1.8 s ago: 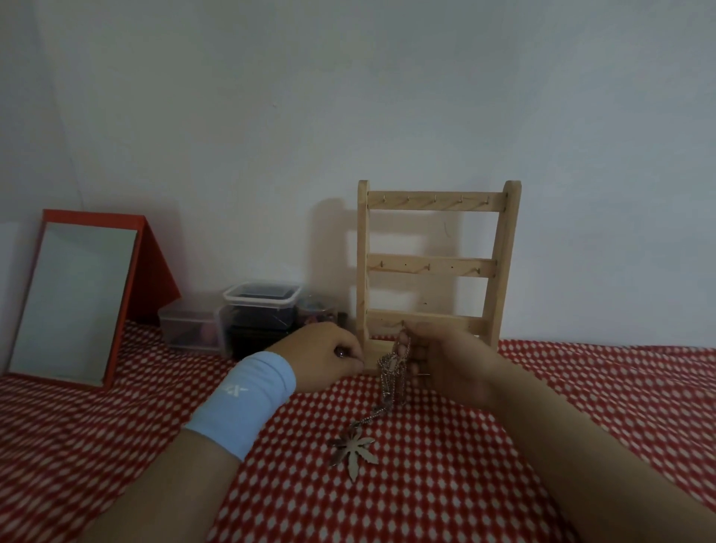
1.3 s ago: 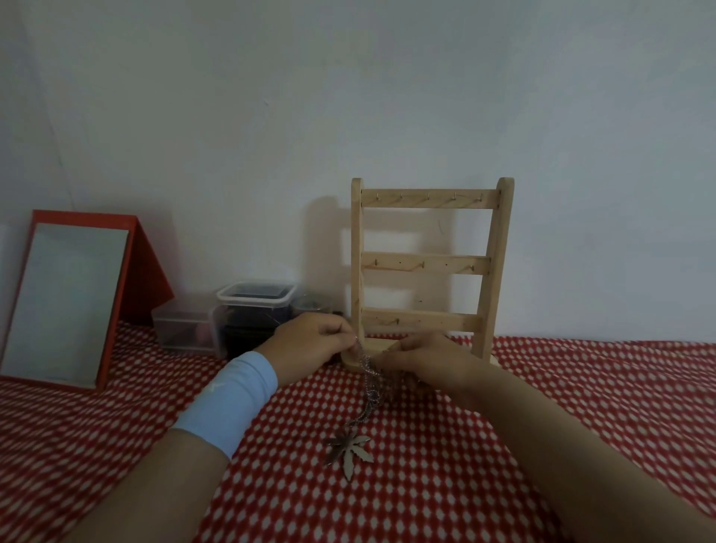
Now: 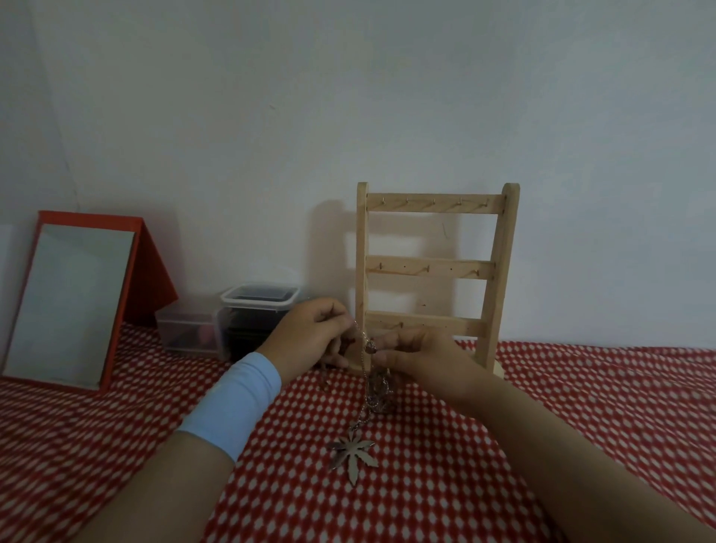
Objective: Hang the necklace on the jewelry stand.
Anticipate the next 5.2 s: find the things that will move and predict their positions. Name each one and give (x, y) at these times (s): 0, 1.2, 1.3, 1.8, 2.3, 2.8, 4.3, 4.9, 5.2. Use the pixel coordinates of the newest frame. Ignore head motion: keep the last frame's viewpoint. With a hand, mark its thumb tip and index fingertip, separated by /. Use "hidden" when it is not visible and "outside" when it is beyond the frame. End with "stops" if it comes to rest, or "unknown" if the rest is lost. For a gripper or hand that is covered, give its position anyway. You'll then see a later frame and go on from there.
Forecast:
tangled silver necklaces with leaf pendant: (375, 401) (372, 408) (373, 408) (373, 408) (389, 413) (380, 411) (378, 414) (371, 409) (367, 408)
left hand: (350, 318)/(353, 333) (369, 346)/(370, 352) (367, 346)/(369, 354) (379, 351)/(385, 355) (379, 372)/(387, 373) (363, 361)/(373, 363) (384, 386)/(399, 378) (355, 361)/(345, 378) (360, 355)/(363, 371)
right hand: (379, 357)/(368, 357) (377, 349)/(371, 354) (381, 347)/(374, 354) (386, 325)/(382, 363) (380, 350)/(387, 353) (392, 337)/(406, 374) (391, 323)/(379, 346) (395, 321)/(427, 343) (402, 316)/(396, 345)

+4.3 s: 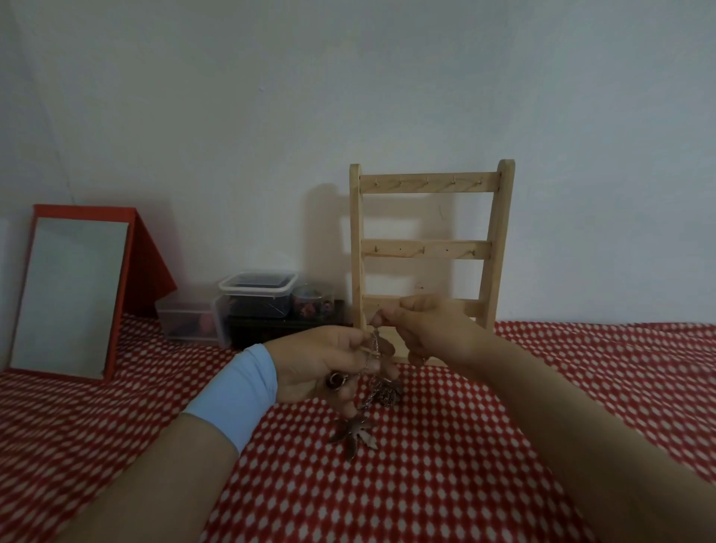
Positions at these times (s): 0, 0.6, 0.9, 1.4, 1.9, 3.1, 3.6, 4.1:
left hand: (380, 366)/(395, 359) (352, 343)/(342, 360) (357, 338)/(360, 353) (354, 330)/(360, 353) (358, 322)/(366, 337) (363, 322)/(370, 316) (368, 317)/(372, 317) (371, 322)/(374, 327)
right hand: (386, 305)/(375, 328) (390, 303)/(422, 323) (397, 297)/(390, 325) (391, 316)/(393, 352) (378, 340)/(374, 347) (365, 338)/(367, 339) (380, 304)/(370, 321) (386, 295)/(374, 309)

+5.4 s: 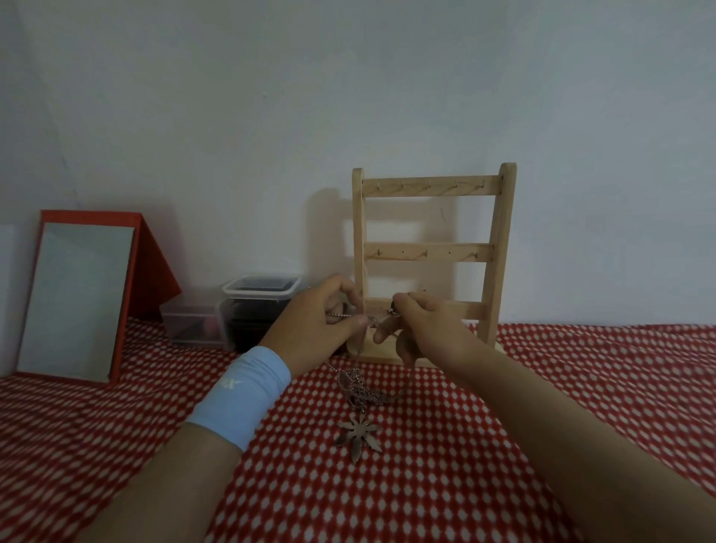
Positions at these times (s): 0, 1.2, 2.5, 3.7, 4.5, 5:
tangled silver necklaces with leaf pendant: (360, 393) (357, 401) (350, 399) (348, 392) (342, 382) (330, 389)
left hand: (367, 317)/(366, 310) (303, 353)/(313, 374) (316, 344)/(334, 362) (332, 341)/(338, 344) (305, 324)/(306, 336) (277, 367)/(274, 379)
right hand: (395, 292)/(383, 316) (374, 320)/(365, 335) (370, 336)/(348, 348) (339, 351)/(336, 363) (373, 304)/(396, 302) (372, 281)/(397, 294)

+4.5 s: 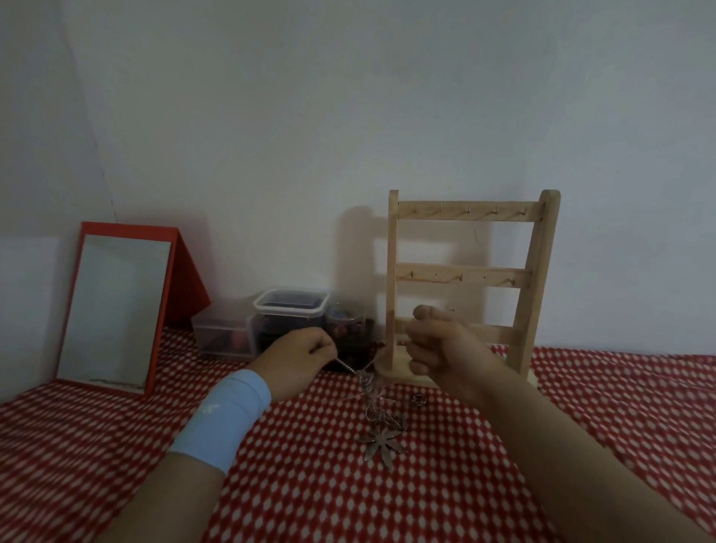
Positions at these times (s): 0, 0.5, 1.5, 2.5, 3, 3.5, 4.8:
tangled silver necklaces with leaf pendant: (376, 408) (364, 414) (294, 406) (432, 436) (428, 435) (420, 427) (390, 414)
left hand: (338, 346)/(339, 358) (308, 387)/(305, 399) (178, 322)/(202, 331) (366, 403)/(364, 390) (387, 387)/(390, 394) (369, 383)/(377, 379) (401, 390)/(404, 379)
right hand: (407, 329)/(433, 329) (408, 308)/(436, 323) (305, 418)/(292, 407) (420, 416)/(417, 406) (412, 413)/(415, 404) (414, 376)/(406, 360) (427, 385)/(439, 402)

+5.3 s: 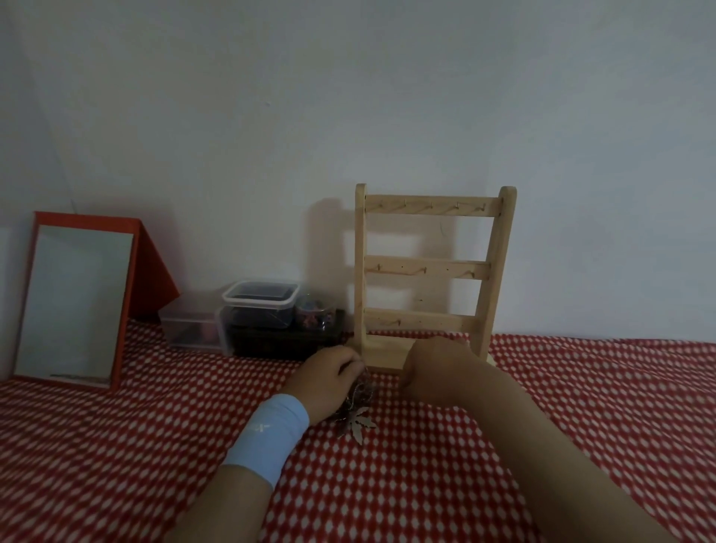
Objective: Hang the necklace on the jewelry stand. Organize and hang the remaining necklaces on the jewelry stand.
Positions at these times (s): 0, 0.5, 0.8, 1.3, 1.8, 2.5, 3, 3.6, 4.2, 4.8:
tangled silver necklaces with leaf pendant: (357, 401) (361, 394) (365, 400) (346, 399) (352, 396) (367, 380) (362, 394) (353, 375) (337, 384) (316, 383)
left hand: (362, 360)/(364, 376) (356, 345)/(365, 353) (382, 382)/(378, 361) (352, 369)/(358, 359) (370, 364)/(369, 342) (350, 339)/(359, 337) (380, 359)/(377, 354) (357, 329)/(359, 345) (354, 317)/(356, 335) (319, 321)/(323, 338)
right hand: (399, 381)/(396, 382) (373, 371)/(372, 381) (383, 355)/(380, 375) (370, 369)/(364, 372) (367, 368)/(370, 372) (380, 344)/(377, 362) (378, 346)/(363, 358) (390, 343)/(386, 368) (372, 361)/(378, 380) (373, 364)/(374, 377)

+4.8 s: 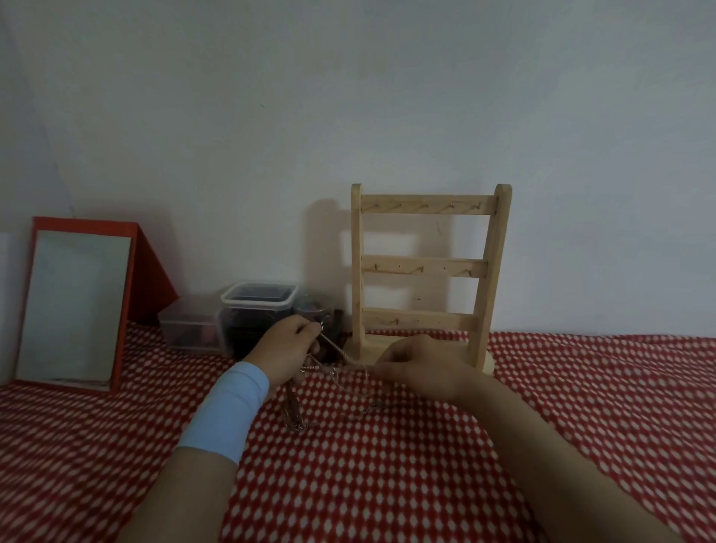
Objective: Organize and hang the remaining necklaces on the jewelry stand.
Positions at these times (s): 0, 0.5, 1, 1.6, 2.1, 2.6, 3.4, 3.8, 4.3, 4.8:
tangled silver necklaces with leaf pendant: (314, 384) (321, 402) (274, 388) (305, 416) (295, 418) (289, 412) (313, 402) (316, 398) (300, 406) (307, 409)
left hand: (317, 322)/(321, 338) (319, 359)/(322, 353) (375, 402)/(379, 396) (327, 403)/(331, 402) (343, 378)/(344, 381) (350, 355)/(344, 379) (351, 327)/(360, 344) (348, 342)/(355, 353) (348, 369)/(357, 357) (358, 374)/(359, 357)
right hand: (370, 363)/(372, 377) (385, 401)/(385, 401) (449, 413)/(453, 393) (391, 401)/(388, 398) (351, 380)/(355, 390) (364, 357)/(357, 368) (372, 350)/(359, 350) (376, 337)/(367, 349) (376, 355)/(364, 353) (355, 364)/(358, 375)

